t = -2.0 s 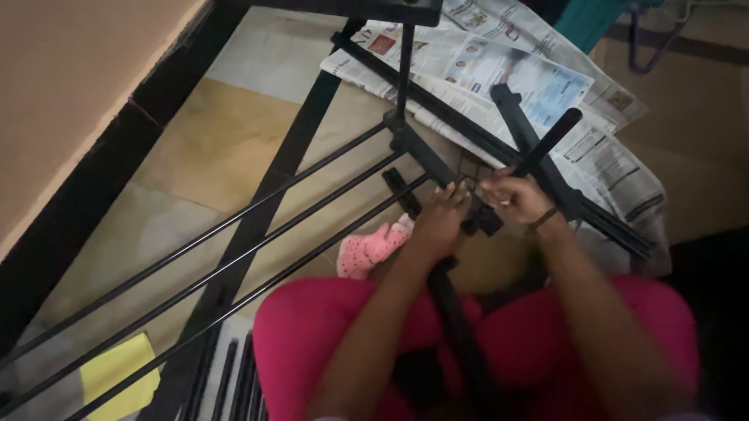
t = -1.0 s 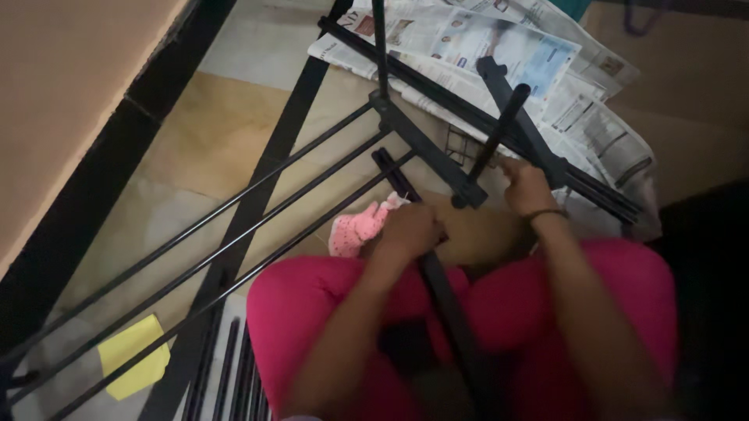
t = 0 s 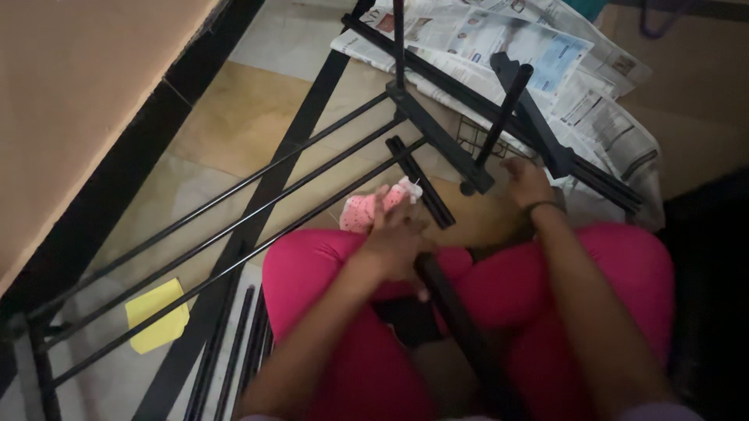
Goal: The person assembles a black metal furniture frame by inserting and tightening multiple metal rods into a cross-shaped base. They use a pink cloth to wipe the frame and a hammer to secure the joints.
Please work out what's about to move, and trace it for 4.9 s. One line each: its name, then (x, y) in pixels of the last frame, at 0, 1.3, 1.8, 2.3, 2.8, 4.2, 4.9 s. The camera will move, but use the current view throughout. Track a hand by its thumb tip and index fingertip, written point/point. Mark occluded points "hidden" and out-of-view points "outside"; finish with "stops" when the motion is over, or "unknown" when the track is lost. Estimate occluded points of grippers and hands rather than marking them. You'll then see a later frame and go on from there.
short black metal rod: (503, 116) (503, 116) (503, 116) (503, 116) (503, 116) (506, 131) (502, 127)
black plastic side bar: (462, 330) (476, 312) (491, 326) (463, 310) stops
left hand: (419, 291)/(436, 250) (425, 346)/(419, 322) (423, 344)/(427, 321) (428, 245)/(424, 237) (405, 230)/(405, 225) (468, 197)/(463, 163) (524, 147)/(506, 159)
right hand: (512, 177)/(503, 163) (510, 193)/(511, 181) (498, 203)/(496, 193) (472, 196)/(487, 167) (476, 196)/(487, 188) (470, 161)/(485, 157) (461, 204)/(468, 180)

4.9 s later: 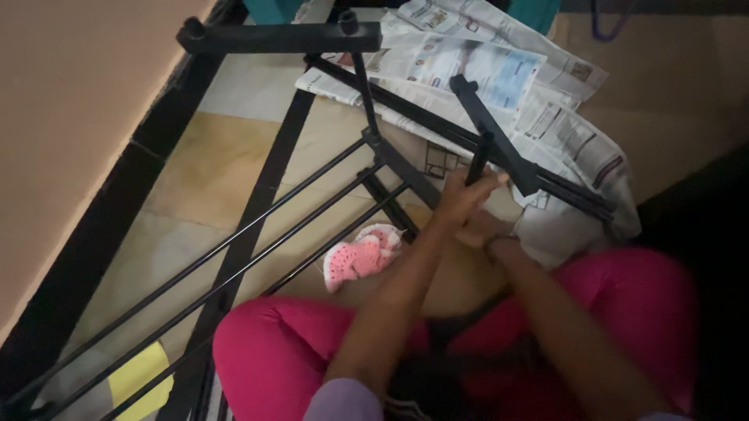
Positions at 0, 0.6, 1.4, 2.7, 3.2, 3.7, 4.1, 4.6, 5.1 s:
black metal rack frame: (213, 281) (216, 275) (219, 277) (204, 285) (197, 289) (205, 285) (209, 271) (212, 282) (213, 288)
short black metal rod: (475, 173) (468, 187) (474, 171) (457, 164) (454, 167) (461, 160) (462, 163) (463, 171) (466, 179)
left hand: (502, 179)/(485, 191) (481, 185)/(473, 194) (490, 182)/(483, 192) (447, 208)/(450, 197) (449, 212)/(447, 201) (447, 206)/(451, 197) (452, 216)/(451, 207) (435, 180)/(446, 180) (464, 160)/(472, 200)
right hand: (446, 234)/(450, 207) (440, 221)/(449, 212) (446, 212)/(452, 206) (440, 229)/(440, 211) (438, 229)/(438, 212) (436, 229)/(441, 216) (435, 228)/(437, 217) (438, 224)/(440, 217) (444, 229)/(446, 208)

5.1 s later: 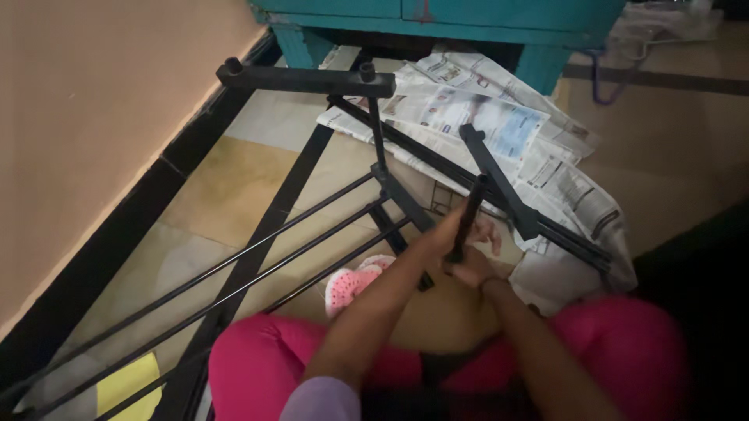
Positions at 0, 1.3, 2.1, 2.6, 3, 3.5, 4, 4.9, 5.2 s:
black metal rack frame: (213, 304) (207, 313) (207, 311) (203, 309) (194, 312) (192, 311) (199, 312) (211, 308) (208, 307)
short black metal rod: (468, 218) (479, 211) (488, 208) (481, 210) (482, 212) (486, 211) (483, 209) (477, 207) (477, 207)
left hand: (467, 199)/(473, 239) (446, 247)/(445, 235) (457, 271)/(435, 238) (458, 274)/(434, 237) (450, 269)/(436, 239) (454, 283)/(434, 242) (462, 277)/(433, 236) (468, 280)/(435, 236) (468, 280)/(436, 236)
right hand: (444, 265)/(448, 245) (450, 231)/(459, 222) (463, 206)/(464, 224) (450, 217)/(455, 232) (452, 211)/(455, 229) (449, 235)/(463, 243) (471, 248)/(475, 206) (527, 218)/(491, 221) (488, 234)/(490, 214)

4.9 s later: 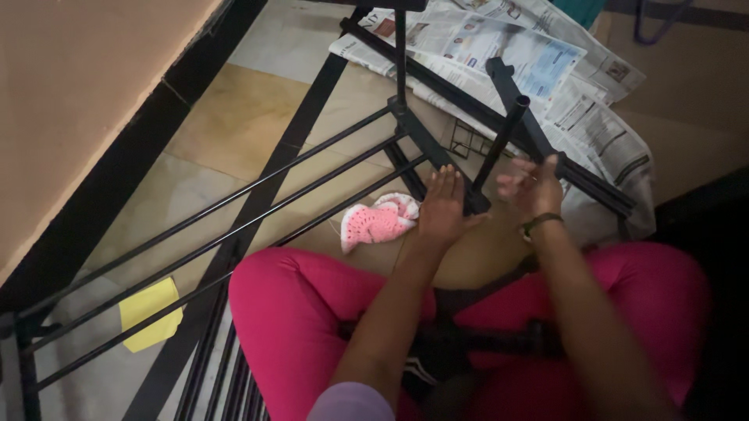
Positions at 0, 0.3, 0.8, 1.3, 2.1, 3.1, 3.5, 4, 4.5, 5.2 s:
left hand: (487, 218)/(455, 172) (485, 218)/(456, 172) (481, 214)/(462, 173) (483, 216)/(458, 173) (481, 199)/(467, 162) (522, 139)/(513, 153) (532, 140)/(524, 151) (538, 148)/(528, 161) (538, 138)/(529, 144) (524, 134)/(516, 141)
right hand: (553, 155)/(513, 160) (509, 173)/(513, 152) (481, 138)/(486, 153) (482, 136)/(491, 157) (469, 216)/(475, 175) (460, 194)/(466, 173) (460, 201)/(460, 178) (463, 200)/(466, 178) (463, 206)/(463, 181) (470, 182)/(475, 178)

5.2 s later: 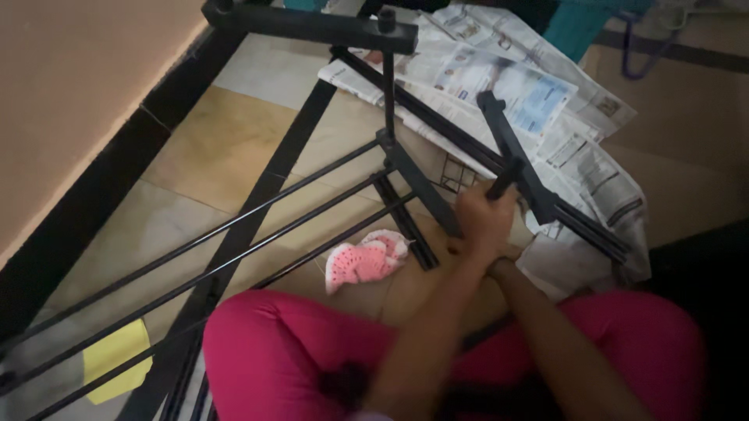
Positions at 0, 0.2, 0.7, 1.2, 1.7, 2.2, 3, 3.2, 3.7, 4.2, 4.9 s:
left hand: (514, 183)/(507, 188) (522, 190)/(512, 194) (517, 208)/(505, 218) (513, 194)/(506, 195) (520, 200)/(512, 207) (506, 186)/(498, 189) (504, 183)/(497, 187) (509, 184)/(499, 191) (516, 210)/(516, 214) (505, 185)/(495, 196) (511, 191)/(499, 204)
right hand: (461, 216)/(466, 211) (450, 235)/(455, 221) (454, 233)/(453, 215) (447, 233)/(455, 209) (451, 232)/(458, 208) (447, 235)/(454, 211) (456, 214)/(461, 212) (469, 196)/(467, 208) (448, 239)/(448, 219) (483, 189)/(485, 190) (460, 226)/(457, 214)

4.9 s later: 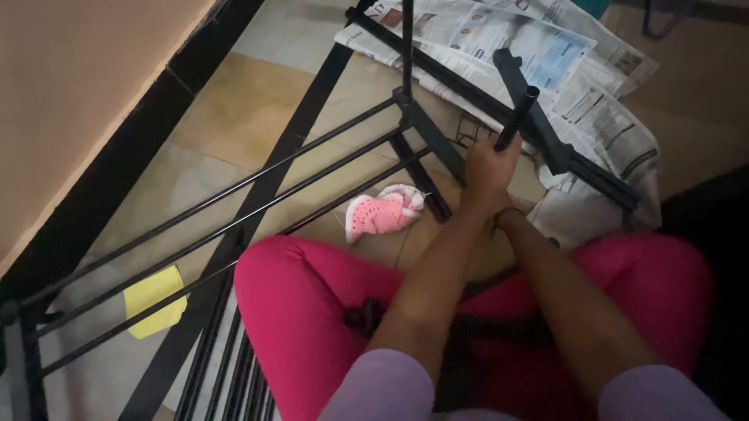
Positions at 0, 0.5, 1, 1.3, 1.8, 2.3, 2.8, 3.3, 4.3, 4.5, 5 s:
black metal rack frame: (234, 228) (225, 225) (226, 219) (221, 223) (222, 220) (222, 218) (221, 223) (222, 219) (236, 218) stops
short black metal rod: (509, 132) (505, 131) (502, 127) (503, 134) (508, 131) (503, 134) (506, 136) (503, 141) (495, 143) stops
left hand: (519, 135)/(507, 150) (513, 144)/(498, 154) (500, 157)/(491, 146) (527, 154)/(521, 154) (514, 134)/(506, 140) (524, 154)/(533, 147) (516, 135)/(505, 144) (511, 149)/(499, 141) (178, 109)/(128, 93) (148, 105)/(106, 88) (199, 127)/(173, 110)
right hand: (469, 180)/(466, 169) (461, 188)/(462, 170) (461, 184)/(464, 172) (456, 191)/(459, 176) (461, 187)/(463, 170) (459, 187)/(462, 175) (468, 179)/(460, 170) (476, 172)/(463, 164) (452, 194)/(458, 171) stops

